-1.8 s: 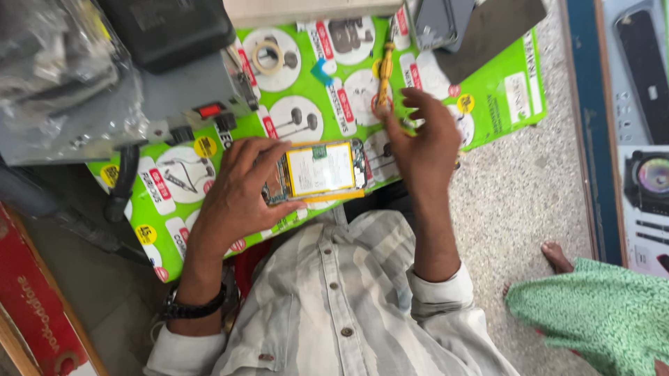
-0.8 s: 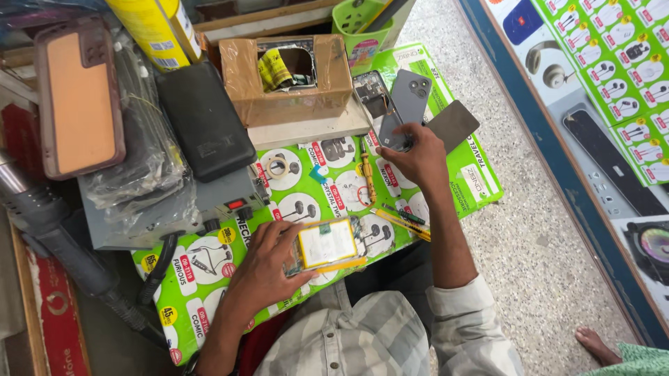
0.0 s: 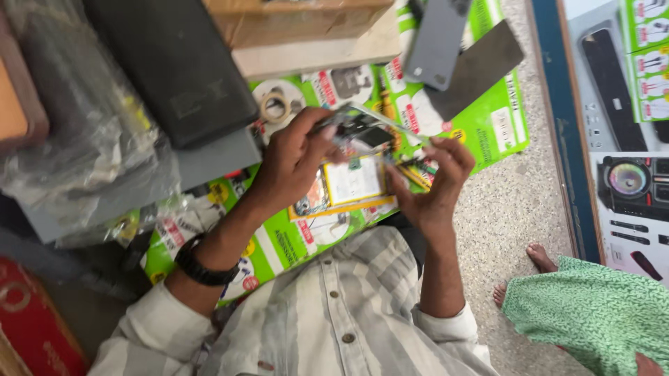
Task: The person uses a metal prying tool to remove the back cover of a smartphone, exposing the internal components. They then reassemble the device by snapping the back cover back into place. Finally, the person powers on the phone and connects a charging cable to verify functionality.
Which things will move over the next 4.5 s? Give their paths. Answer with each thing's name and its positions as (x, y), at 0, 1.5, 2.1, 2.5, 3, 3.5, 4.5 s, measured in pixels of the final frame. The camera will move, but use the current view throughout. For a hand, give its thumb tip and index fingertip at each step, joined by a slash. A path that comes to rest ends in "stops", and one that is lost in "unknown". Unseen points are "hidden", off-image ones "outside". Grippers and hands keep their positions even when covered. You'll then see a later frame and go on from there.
opened smartphone with yellow-edged battery: (343, 183) (345, 179) (347, 176) (351, 172) (352, 167) (352, 173) (346, 173)
grey phone midframe housing: (376, 134) (337, 181) (335, 178) (341, 182) (331, 190) (332, 192) (331, 182)
left hand: (330, 133)/(338, 123) (297, 213)/(319, 159) (296, 212)/(319, 157) (316, 199)/(311, 167) (301, 214)/(341, 172) (307, 203)/(322, 186) (303, 193)/(319, 193)
right hand: (391, 168)/(431, 151) (361, 207)/(368, 187) (344, 202)/(353, 196) (350, 201)/(352, 191) (352, 195)/(358, 181) (347, 200)/(347, 191) (335, 205)/(326, 196)

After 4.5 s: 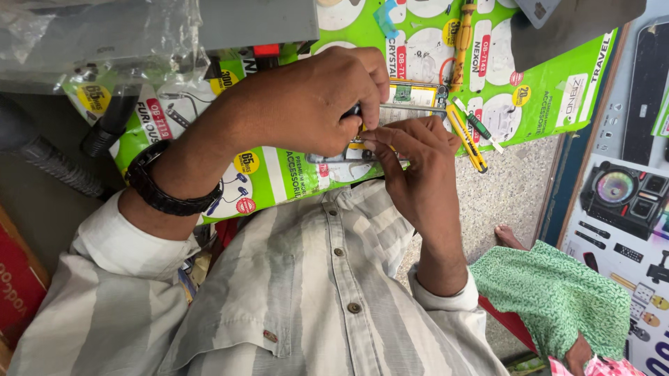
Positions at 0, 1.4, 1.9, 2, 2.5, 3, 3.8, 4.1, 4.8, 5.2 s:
opened smartphone with yellow-edged battery: (395, 113) (393, 123) (404, 125) (407, 123) (403, 118) (383, 116) stops
grey phone midframe housing: (383, 117) (406, 86) (411, 86) (412, 85) (407, 86) (381, 119) (372, 123) stops
left hand: (343, 122)/(362, 128) (359, 123)/(384, 73) (351, 110)/(353, 96) (351, 110)/(353, 95) (344, 112)/(350, 98) (343, 125)/(346, 115) (343, 150)/(364, 121) (345, 153)/(363, 122) (341, 146)/(357, 120) (342, 145)/(358, 119)
right hand: (372, 148)/(366, 135) (370, 133)/(370, 127) (373, 130)/(387, 125) (376, 132)/(393, 123) (384, 128)/(399, 122) (379, 138)/(387, 134) (373, 145)/(398, 136) (375, 145)/(401, 138) (375, 144)/(391, 130) (373, 143)/(387, 133)

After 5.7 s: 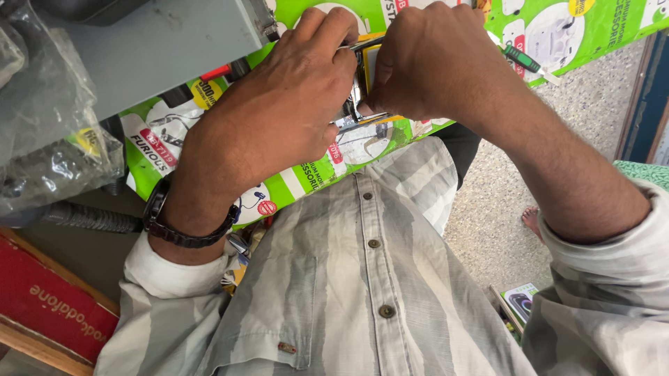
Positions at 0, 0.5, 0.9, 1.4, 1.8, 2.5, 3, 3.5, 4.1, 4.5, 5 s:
opened smartphone with yellow-edged battery: (367, 73) (372, 70) (370, 71) (371, 73) (372, 75) (372, 73) (368, 75) (355, 117) (378, 80) (387, 79) (386, 82)
grey phone midframe housing: (358, 86) (360, 81) (360, 83) (361, 84) (362, 85) (362, 85) (362, 86) (351, 123) (361, 85) (370, 83) (368, 85)
left hand: (323, 118)/(340, 77) (322, 115)/(337, 80) (321, 112)/(336, 81) (321, 106)/(336, 81) (320, 103)/(336, 80) (324, 125)/(335, 83) (324, 103)/(334, 88) (317, 106)/(325, 90) (317, 104)/(337, 78) (315, 114)/(333, 84) (319, 126)/(334, 95)
right hand: (370, 109)/(388, 95) (371, 113)/(389, 102) (376, 110)/(390, 94) (375, 114)/(392, 96) (380, 106)/(391, 94) (374, 112)/(391, 98) (380, 103)/(410, 83) (368, 72)/(387, 57) (425, 96)/(425, 87) (374, 151)/(367, 120) (392, 146)/(377, 110)

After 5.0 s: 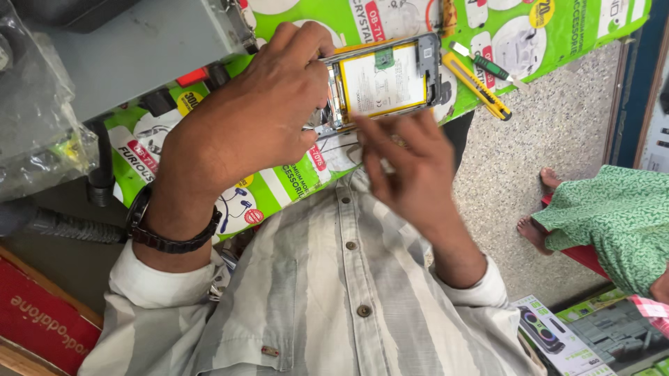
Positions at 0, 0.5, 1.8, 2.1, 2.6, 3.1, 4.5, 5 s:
opened smartphone with yellow-edged battery: (364, 86) (370, 87) (375, 83) (378, 84) (387, 87) (435, 56) (420, 104) (417, 111)
grey phone midframe housing: (347, 89) (354, 91) (363, 86) (366, 87) (373, 90) (425, 54) (420, 93) (419, 102)
left hand: (304, 129)/(316, 99) (305, 133)/(338, 71) (315, 133)/(334, 49) (317, 130)/(339, 48) (308, 124)/(323, 63) (368, 97)/outside (397, 50)/(387, 33) (388, 73)/(378, 57)
right hand: (374, 146)/(357, 112) (421, 118)/(406, 29) (429, 76)/(469, 22) (432, 79)/(459, 27) (443, 86)/(465, 36) (470, 73)/(501, 28) (491, 149)/(484, 119) (526, 143)/(489, 116)

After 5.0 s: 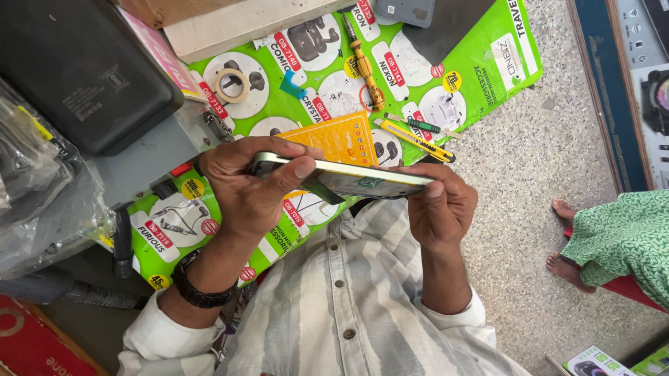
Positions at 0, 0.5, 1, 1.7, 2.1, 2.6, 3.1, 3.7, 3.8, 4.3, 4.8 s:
opened smartphone with yellow-edged battery: (343, 179) (347, 148) (341, 145) (327, 137) (338, 155) (336, 179) (330, 184) (330, 156) (334, 156) (306, 157) (297, 154)
grey phone midframe housing: (343, 172) (339, 145) (337, 150) (325, 143) (327, 154) (323, 181) (318, 187) (319, 157) (330, 159) (324, 147) (326, 156)
left hand: (308, 161)/(298, 153) (298, 173)/(293, 92) (317, 176)/(299, 154) (316, 160)/(298, 144) (308, 222)/(294, 190) (313, 265)/(280, 258) (322, 263)/(279, 272) (328, 194)/(294, 179) (324, 156)/(289, 126) (312, 127)/(275, 105) (321, 135)/(280, 117)
right hand: (439, 184)/(411, 169) (440, 139)/(411, 135) (420, 133)/(389, 128) (373, 158)/(382, 144) (359, 191)/(399, 167) (365, 217)/(410, 207) (350, 216)/(369, 202) (372, 190)/(392, 171) (373, 178)/(386, 165) (364, 181)/(356, 177) (349, 177)/(347, 170)

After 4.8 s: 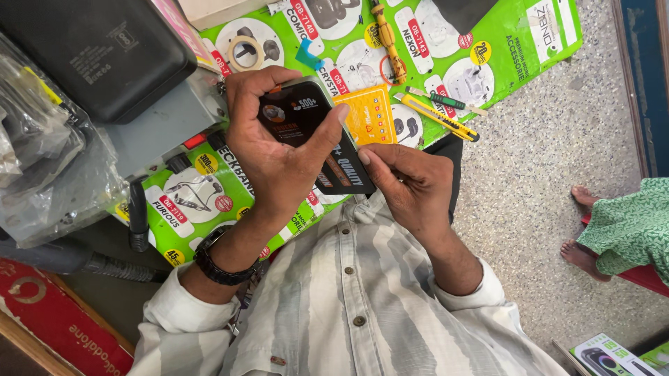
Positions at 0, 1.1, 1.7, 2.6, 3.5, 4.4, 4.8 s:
opened smartphone with yellow-edged battery: (314, 131) (315, 159) (326, 215) (316, 242) (320, 242) (316, 229) (313, 221)
grey phone midframe housing: (345, 134) (319, 149) (318, 229) (306, 260) (314, 261) (307, 250) (303, 241)
left hand: (341, 111)/(297, 89) (346, 153)/(291, 124) (358, 269)/(275, 228) (358, 300)/(267, 270) (385, 291)/(294, 286) (354, 286)/(273, 296) (362, 299)/(254, 295)
right hand: (367, 157)/(365, 150) (368, 182)/(378, 166) (374, 212)/(387, 199) (375, 257)/(369, 232) (368, 245)/(372, 223) (371, 237)/(384, 201) (374, 267)/(371, 172)

